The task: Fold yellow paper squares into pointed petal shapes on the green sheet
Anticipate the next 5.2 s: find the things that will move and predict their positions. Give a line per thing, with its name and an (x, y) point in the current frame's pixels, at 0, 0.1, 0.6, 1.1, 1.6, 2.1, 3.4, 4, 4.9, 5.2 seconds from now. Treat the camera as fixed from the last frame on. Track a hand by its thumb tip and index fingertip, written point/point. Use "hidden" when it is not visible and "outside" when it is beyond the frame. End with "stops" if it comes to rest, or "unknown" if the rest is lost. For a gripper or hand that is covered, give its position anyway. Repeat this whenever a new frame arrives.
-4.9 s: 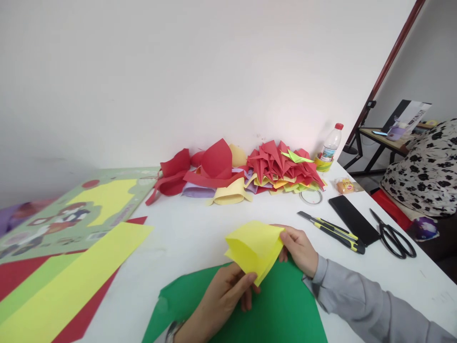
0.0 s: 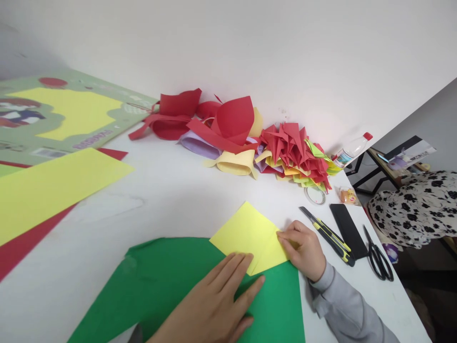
left hand: (243, 306)/(263, 279) (243, 307)/(262, 277) (253, 312)/(255, 275) (254, 305)/(253, 280) (257, 309)/(263, 275) (264, 270)/(267, 270) (259, 271)/(276, 263) (271, 285)/(282, 265) (269, 280)/(270, 273) (260, 284)/(263, 279)
right hand: (281, 238)/(274, 238) (281, 238)/(274, 239) (281, 236)/(274, 239) (281, 237)/(274, 241) (281, 237)/(276, 242) (272, 248)/(276, 237) (284, 258)/(283, 228) (281, 262)/(280, 229) stops

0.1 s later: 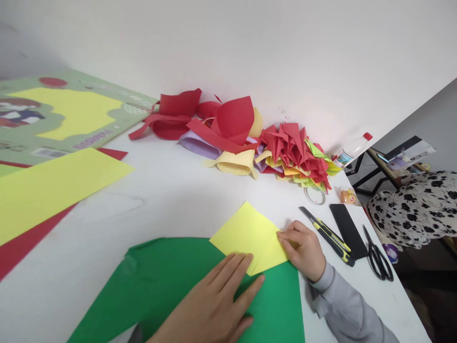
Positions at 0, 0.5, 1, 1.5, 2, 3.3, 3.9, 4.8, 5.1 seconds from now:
left hand: (243, 307)/(262, 277) (253, 312)/(255, 275) (254, 305)/(253, 280) (258, 309)/(263, 275) (264, 270)/(267, 270) (259, 271)/(276, 263) (271, 285)/(283, 265) (269, 280)/(270, 273) (260, 284)/(263, 279)
right hand: (281, 238)/(274, 239) (281, 237)/(274, 239) (281, 237)/(274, 241) (281, 237)/(276, 242) (272, 248)/(276, 237) (284, 258)/(283, 228) (281, 262)/(280, 229) stops

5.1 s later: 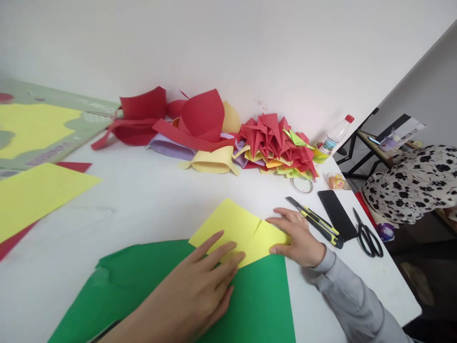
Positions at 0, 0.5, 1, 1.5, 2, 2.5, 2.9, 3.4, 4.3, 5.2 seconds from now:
folded yellow paper: (238, 231) (235, 228) (213, 227) (211, 226) (204, 224) (197, 222) (196, 223) (200, 234) (196, 231) (201, 232)
left hand: (241, 278)/(247, 272) (235, 268)/(226, 272) (233, 258)/(242, 253) (237, 257)/(242, 253) (223, 256)/(236, 249) (216, 253)/(228, 248) (213, 255)/(228, 249) (227, 266)/(239, 260) (219, 266)/(237, 257) (231, 271)/(242, 258)
right hand: (268, 254)/(265, 222) (262, 248)/(265, 218) (246, 254)/(247, 233) (250, 246)/(247, 246) (263, 238)/(256, 237) (277, 228)/(270, 225) (269, 238)/(262, 226) (249, 258)/(242, 253) (258, 249)/(253, 245) (247, 262)/(243, 259)

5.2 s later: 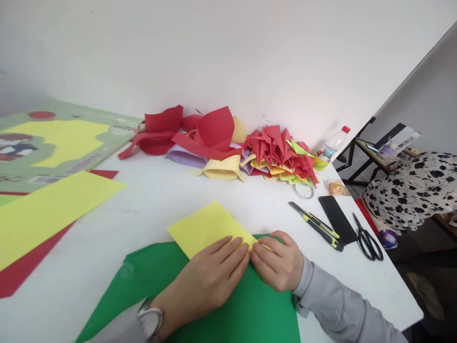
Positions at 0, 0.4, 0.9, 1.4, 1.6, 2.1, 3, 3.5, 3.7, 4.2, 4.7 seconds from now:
folded yellow paper: (214, 232) (230, 220) (238, 215) (227, 216) (224, 201) (245, 232) (252, 233) (252, 236) stops
left hand: (242, 266)/(250, 256) (230, 252)/(239, 246) (224, 241)/(231, 236) (210, 244)/(229, 237) (190, 216)/(199, 212) (228, 227)/(235, 237) (218, 261)/(243, 256) (239, 283)/(254, 272) (241, 284)/(256, 271) (243, 284)/(262, 267) (241, 283)/(261, 268)
right hand: (255, 259)/(251, 257) (269, 244)/(262, 243) (278, 234)/(270, 231) (278, 230)/(276, 229) (286, 224)/(283, 220) (251, 263)/(240, 255) (263, 258)/(259, 246) (263, 232)/(269, 224) (268, 228)/(266, 223) (273, 237)/(270, 225) (274, 241)/(273, 240)

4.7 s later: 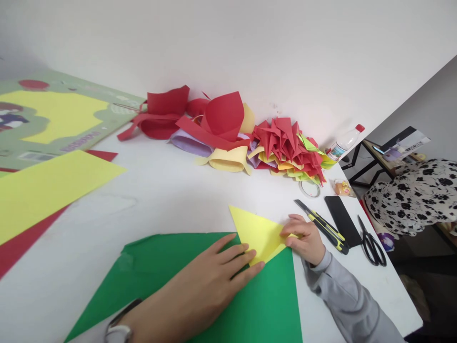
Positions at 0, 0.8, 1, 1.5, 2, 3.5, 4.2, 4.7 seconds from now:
left hand: (244, 281)/(265, 267) (255, 291)/(271, 271) (257, 293)/(268, 266) (254, 292)/(263, 267) (254, 291)/(262, 267) (242, 291)/(267, 269) (246, 295)/(264, 275) (247, 294)/(264, 276)
right hand: (281, 241)/(278, 239) (279, 221)/(286, 236) (285, 221)/(286, 232) (278, 225)/(272, 225) (275, 228)/(270, 221) (268, 237)/(269, 223) stops

